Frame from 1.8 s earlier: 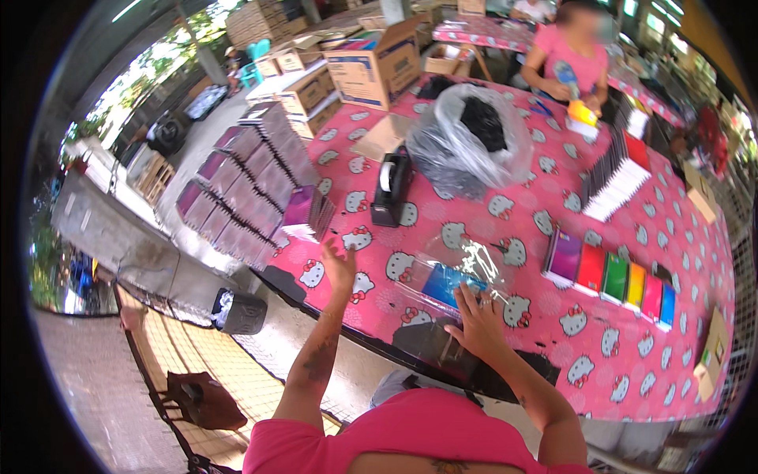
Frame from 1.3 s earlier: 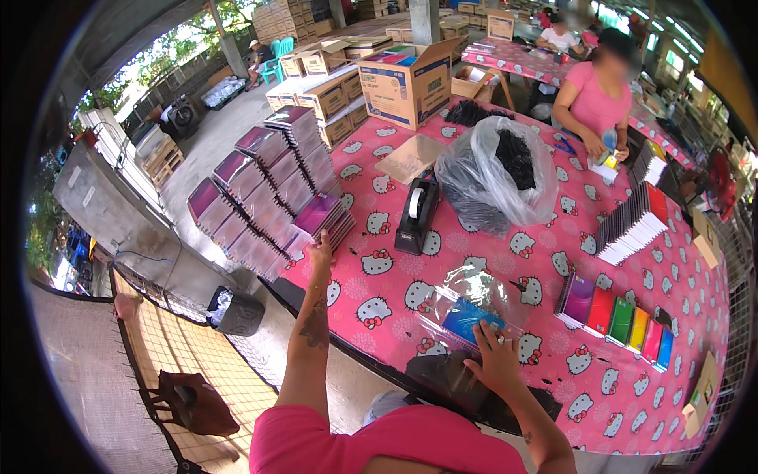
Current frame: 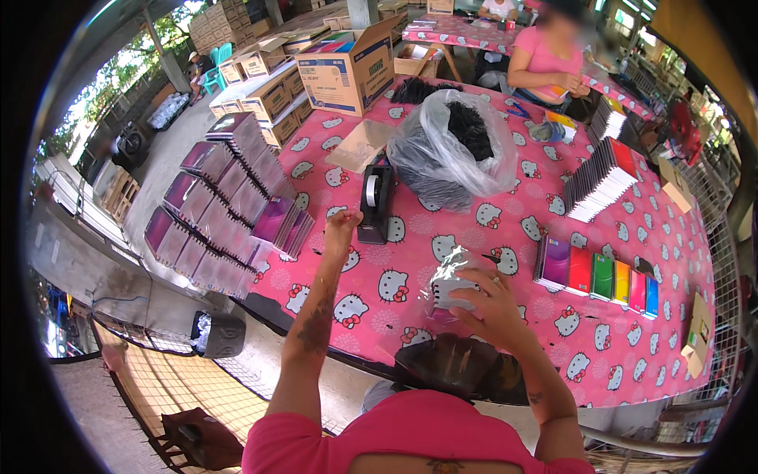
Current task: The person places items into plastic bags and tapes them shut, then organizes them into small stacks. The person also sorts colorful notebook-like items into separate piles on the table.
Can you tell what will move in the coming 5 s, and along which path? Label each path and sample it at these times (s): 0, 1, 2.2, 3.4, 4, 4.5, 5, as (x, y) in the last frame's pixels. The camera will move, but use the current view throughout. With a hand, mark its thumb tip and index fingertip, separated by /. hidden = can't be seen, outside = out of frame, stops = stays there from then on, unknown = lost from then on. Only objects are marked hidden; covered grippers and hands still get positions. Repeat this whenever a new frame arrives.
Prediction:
left hand: (360, 216)/(358, 214) (431, 290)/(442, 278) (439, 306)/(449, 286) (358, 232)/(360, 234) (450, 278)/(449, 274) (462, 307)/(456, 277) (442, 307)/(429, 263)
right hand: (456, 313)/(456, 297) (433, 310)/(439, 288) (463, 308)/(463, 287) (461, 294)/(467, 276) (461, 297)/(470, 273) (460, 321)/(468, 309) (460, 318)/(485, 286)

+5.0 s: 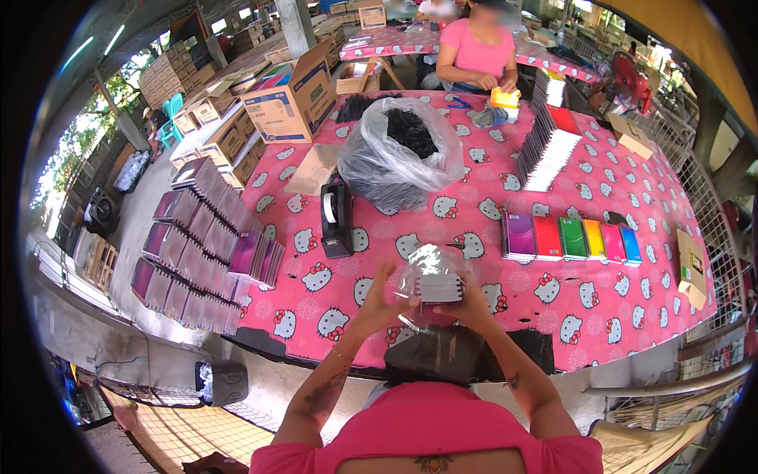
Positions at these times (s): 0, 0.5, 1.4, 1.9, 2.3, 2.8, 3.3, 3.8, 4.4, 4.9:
left hand: (415, 300)/(394, 261) (332, 236)/(333, 239) (330, 249)/(333, 250) (370, 270)/(371, 269) (419, 280)/(423, 272) (442, 286)/(446, 280) (421, 281)/(426, 273) (440, 278)/(432, 241) (428, 299)/(429, 271) (434, 304)/(438, 281)
right hand: (436, 307)/(455, 273) (430, 296)/(431, 271) (423, 299)/(429, 278) (422, 299)/(427, 278) (419, 303)/(425, 285) (439, 319)/(437, 294) (460, 279)/(456, 265) (436, 299)/(434, 275) (445, 296)/(435, 272) (441, 309)/(434, 288)

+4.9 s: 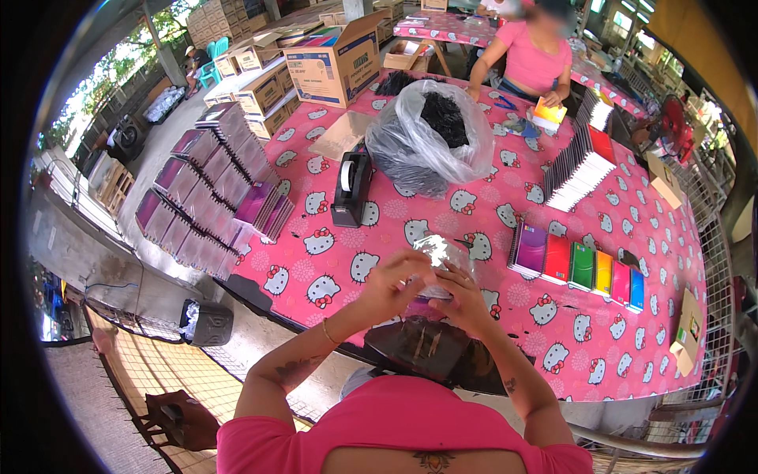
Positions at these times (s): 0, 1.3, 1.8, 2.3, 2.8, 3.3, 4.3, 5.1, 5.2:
plastic-wrapped notebook bundle: (434, 287) (430, 282) (428, 281) (432, 287) (425, 281) (259, 183) (287, 199) stops
blue spiral notebook: (637, 290) (637, 290) (637, 290) (637, 290) (637, 290) (637, 290) (652, 289) (640, 347) (640, 347)
pink spiral notebook: (621, 282) (621, 282) (621, 282) (621, 282) (621, 282) (621, 282) (628, 283) (586, 341) (586, 341)
left hand: (427, 296)/(437, 274) (347, 200)/(345, 202) (358, 226)/(357, 223) (430, 273)/(415, 267) (402, 296)/(390, 269) (269, 204)/(250, 174) (602, 322)/(615, 306) (556, 291)/(568, 272) (550, 290)/(563, 272)
right hand: (434, 303)/(432, 279) (444, 281)/(446, 270) (440, 283)/(444, 267) (438, 282)/(447, 260) (426, 299)/(449, 276) (450, 309)/(479, 291) (618, 316)/(631, 299) (597, 300)/(603, 284) (596, 298)/(601, 282)

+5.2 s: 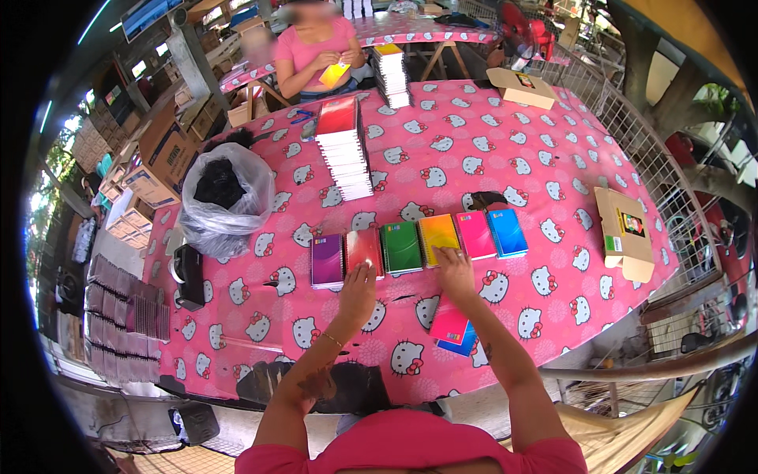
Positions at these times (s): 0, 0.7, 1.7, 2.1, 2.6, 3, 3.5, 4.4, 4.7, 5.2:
blue spiral notebook: (458, 339) (458, 339) (458, 339) hidden hidden hidden hidden (226, 378) (233, 377) (242, 376)
yellow spiral notebook: (439, 238) (465, 326) hidden hidden hidden hidden hidden hidden hidden hidden
red spiral notebook: (364, 252) (452, 319) hidden hidden hidden hidden hidden hidden hidden hidden
green spiral notebook: (402, 246) (402, 246) (402, 246) (402, 246) (402, 246) (402, 246) (386, 372) hidden hidden hidden
pink spiral notebook: (476, 235) (469, 235) (457, 313) hidden hidden hidden hidden hidden hidden hidden
blue spiral notebook: (507, 232) (507, 232) (499, 235) (471, 329) (459, 307) (464, 313) (383, 330) hidden hidden hidden
yellow spiral notebook: hidden (435, 240) (428, 238) (447, 332) (446, 323) hidden hidden hidden hidden hidden
purple spiral notebook: (327, 260) (327, 260) (327, 260) (327, 260) (319, 260) (454, 337) (401, 346) hidden hidden hidden
left hand: (374, 289)/(376, 266) (444, 353)/(453, 329) (438, 258)/(439, 246) (470, 295)/(463, 287) (319, 269)/(303, 260) (453, 315)/(471, 304) (368, 365)/(378, 337) (249, 378)/(229, 343) (254, 378)/(235, 348) (252, 381)/(235, 349)
right hand: (442, 269)/(437, 251) (492, 271)/(487, 252) (507, 265)/(505, 251) (472, 325)/(476, 312) (453, 330)/(473, 307) (480, 312)/(472, 312) (401, 338)/(396, 331) (239, 381)/(250, 336) (244, 380)/(247, 345) (253, 377)/(252, 347)

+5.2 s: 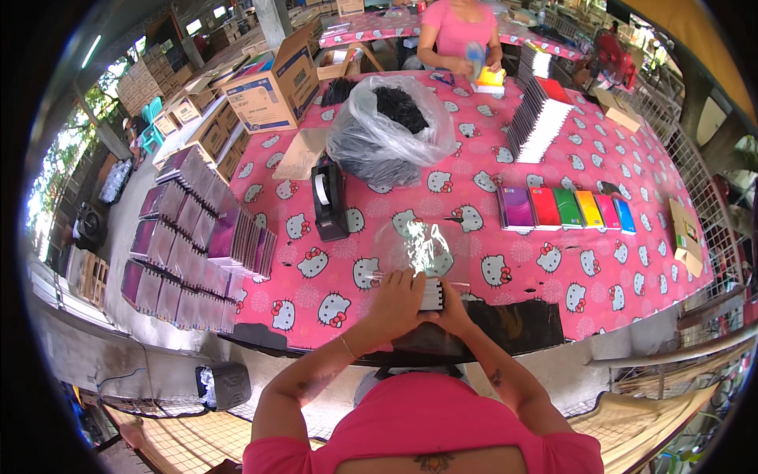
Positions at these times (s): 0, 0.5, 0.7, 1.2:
blue spiral notebook: (429, 310) (421, 274) stops
left hand: (436, 318)/(420, 278) (412, 261)/(391, 272) (406, 262)/(385, 269) (379, 320)/(380, 315)
right hand: (416, 318)/(425, 281) (450, 300)/(457, 263) (447, 284)/(449, 272) (447, 331)/(444, 325)

